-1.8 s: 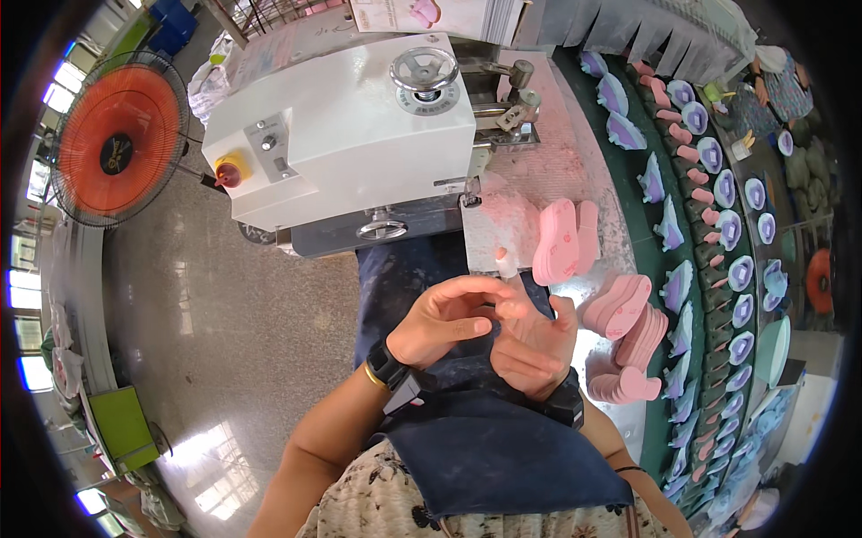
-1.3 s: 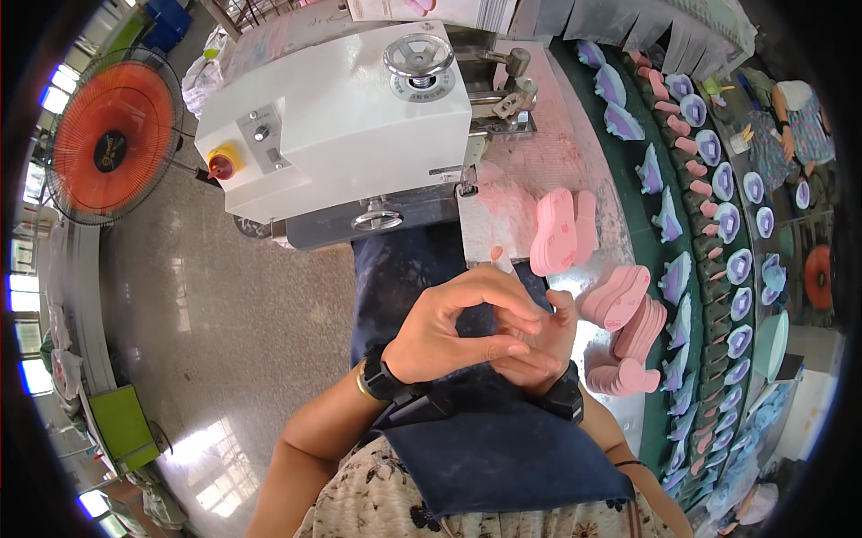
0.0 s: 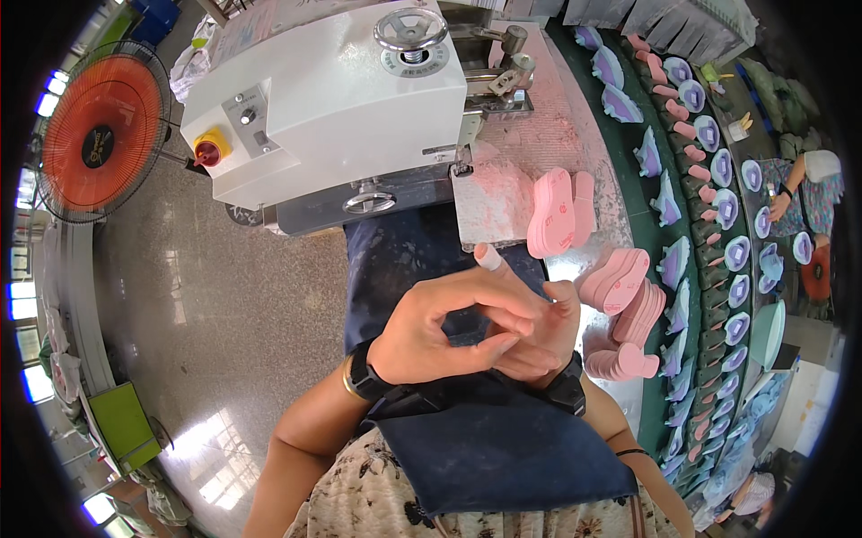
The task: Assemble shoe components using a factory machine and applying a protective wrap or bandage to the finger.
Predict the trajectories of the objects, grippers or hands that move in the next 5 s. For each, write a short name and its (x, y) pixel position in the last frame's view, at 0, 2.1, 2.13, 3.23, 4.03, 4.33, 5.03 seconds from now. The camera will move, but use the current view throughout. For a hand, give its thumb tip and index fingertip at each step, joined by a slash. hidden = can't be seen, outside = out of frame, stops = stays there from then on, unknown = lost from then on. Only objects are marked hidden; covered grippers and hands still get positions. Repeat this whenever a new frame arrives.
left hand: (504, 343)/(524, 313) (501, 295)/(501, 294) (507, 293)/(510, 289) (510, 289)/(514, 296) (499, 292)/(501, 298) (511, 265)/(508, 302) (444, 262)/(471, 296)
right hand: (557, 279)/(471, 247) (575, 289)/(535, 200) (575, 290)/(535, 201) (520, 276)/(537, 194) (509, 289)/(517, 208) (509, 299)/(520, 220) (459, 276)/(458, 220)

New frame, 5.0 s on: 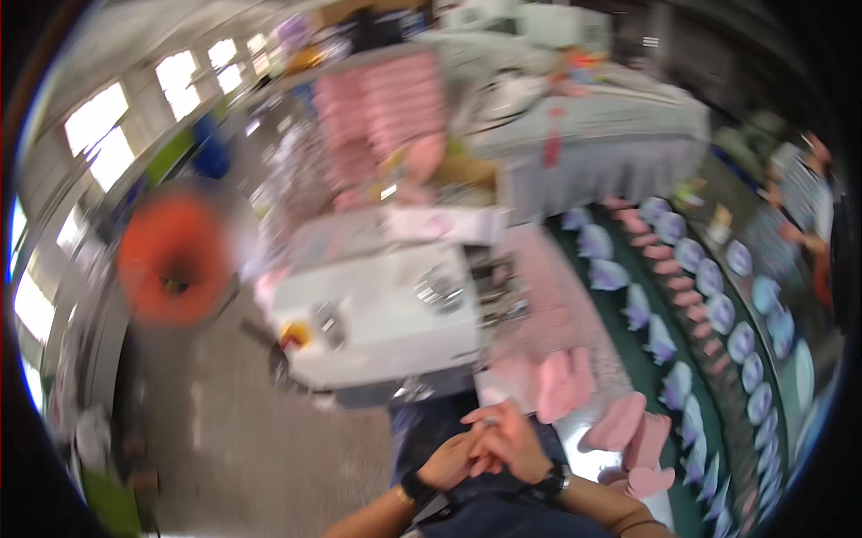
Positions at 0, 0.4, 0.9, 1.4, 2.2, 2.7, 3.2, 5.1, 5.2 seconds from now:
left hand: (475, 429)/(495, 451) (479, 434)/(492, 449) (465, 432)/(469, 438) (469, 429)/(480, 436) (474, 438)/(472, 440) (474, 439)/(472, 448) (460, 430)/(461, 431) (475, 426)/(473, 426) (473, 427)/(471, 426)
right hand: (484, 436)/(484, 400) (492, 431)/(487, 393) (477, 438)/(470, 405) (471, 438)/(464, 402) (474, 437)/(464, 415) (475, 429)/(466, 410) (497, 416)/(474, 412) (483, 447)/(478, 410) (483, 447)/(478, 410)

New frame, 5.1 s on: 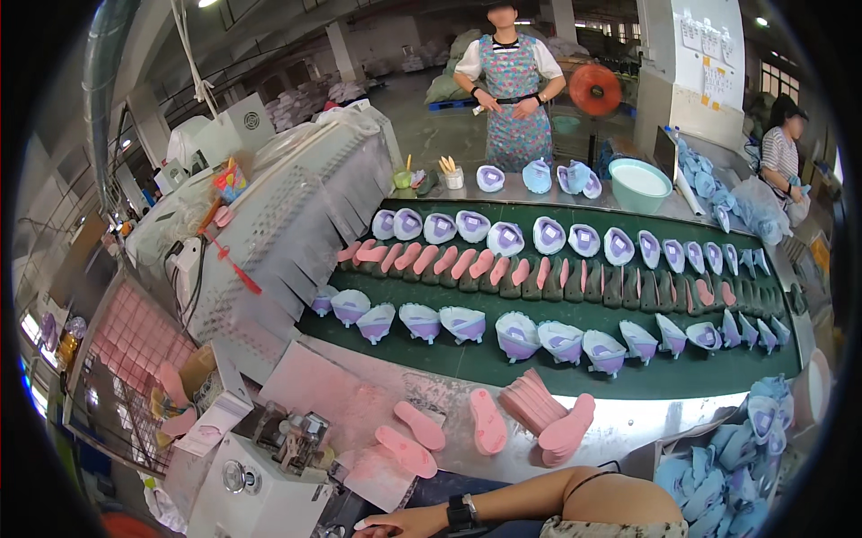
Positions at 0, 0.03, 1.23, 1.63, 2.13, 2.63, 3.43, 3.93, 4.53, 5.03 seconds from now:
left hand: (379, 532)/(383, 531) (380, 533)/(383, 531) outside/(380, 535) outside outside outside outside outside (367, 525)/(377, 529) (467, 497)/(467, 494)
right hand: outside/(360, 526) outside/(360, 525) outside outside outside (367, 531)/(347, 534) outside/(351, 536) (371, 527)/(353, 535) (396, 517)/(375, 525) (487, 478)/(463, 486)

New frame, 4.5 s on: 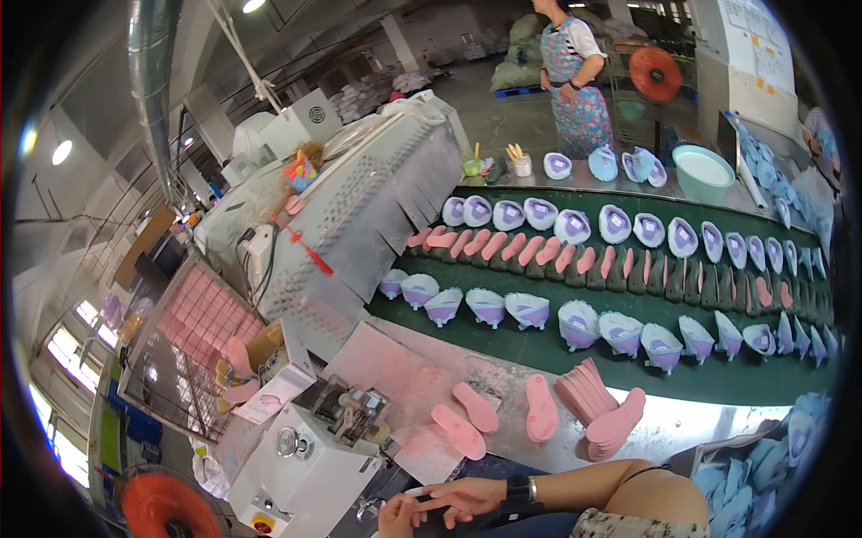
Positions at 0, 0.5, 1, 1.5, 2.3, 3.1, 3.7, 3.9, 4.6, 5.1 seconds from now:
left hand: (405, 499)/(414, 505) (506, 482)/(507, 479) (502, 460)/(501, 461) (506, 462)/(506, 455) (527, 461)/(519, 443) (535, 456)/(525, 457) (520, 446)/(522, 447) (530, 457)/(529, 443) (529, 454)/(533, 447) (452, 455)/(463, 464)
right hand: (434, 494)/(413, 500) (529, 465)/(504, 471) (532, 460)/(507, 466) (547, 452)/(516, 458) (563, 440)/(519, 451) (541, 489)/(520, 463) (544, 481)/(523, 459) (546, 480)/(527, 454) (546, 478)/(528, 460) (548, 470)/(524, 451)

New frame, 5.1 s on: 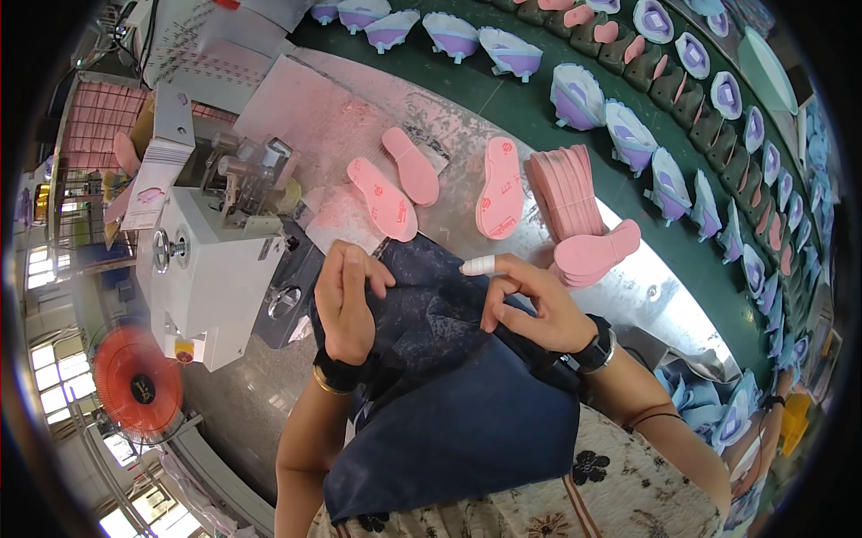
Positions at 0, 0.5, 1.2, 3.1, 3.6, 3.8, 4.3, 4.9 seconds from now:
left hand: (358, 253)/(376, 268) (371, 311)/(357, 327) (463, 308)/(469, 290) (464, 292)/(462, 291) (441, 296)/(428, 312) (462, 310)/(446, 314) (480, 283)/(485, 258) (476, 254)/(481, 240)
right hand: (499, 310)/(469, 267) (501, 309)/(472, 275) (491, 320)/(468, 305) (484, 315)/(464, 304) (503, 293)/(468, 261) (513, 289)/(465, 266) (503, 318)/(454, 277) (478, 346)/(447, 282)

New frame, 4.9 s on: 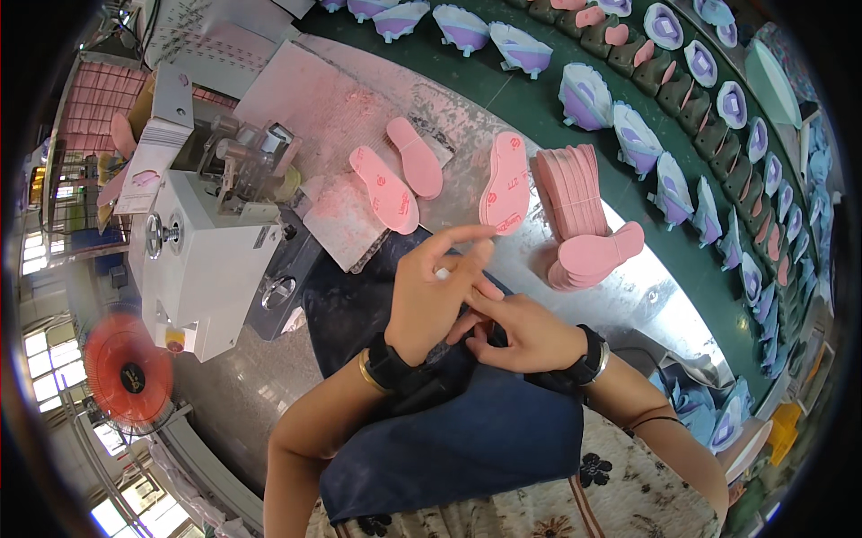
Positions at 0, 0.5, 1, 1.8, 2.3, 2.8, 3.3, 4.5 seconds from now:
left hand: (482, 249)/(487, 235) (418, 250)/(420, 226) (505, 297)/(509, 272) (496, 286)/(502, 282) (447, 299)/(450, 285) (419, 267)/(419, 271) (439, 294)/(447, 277) (415, 287)/(410, 300)
right hand: (480, 343)/(450, 277) (492, 335)/(457, 259) (556, 305)/(466, 253) (522, 353)/(449, 293) (527, 340)/(453, 295) (515, 330)/(459, 286) (528, 325)/(463, 288) (536, 330)/(466, 284)

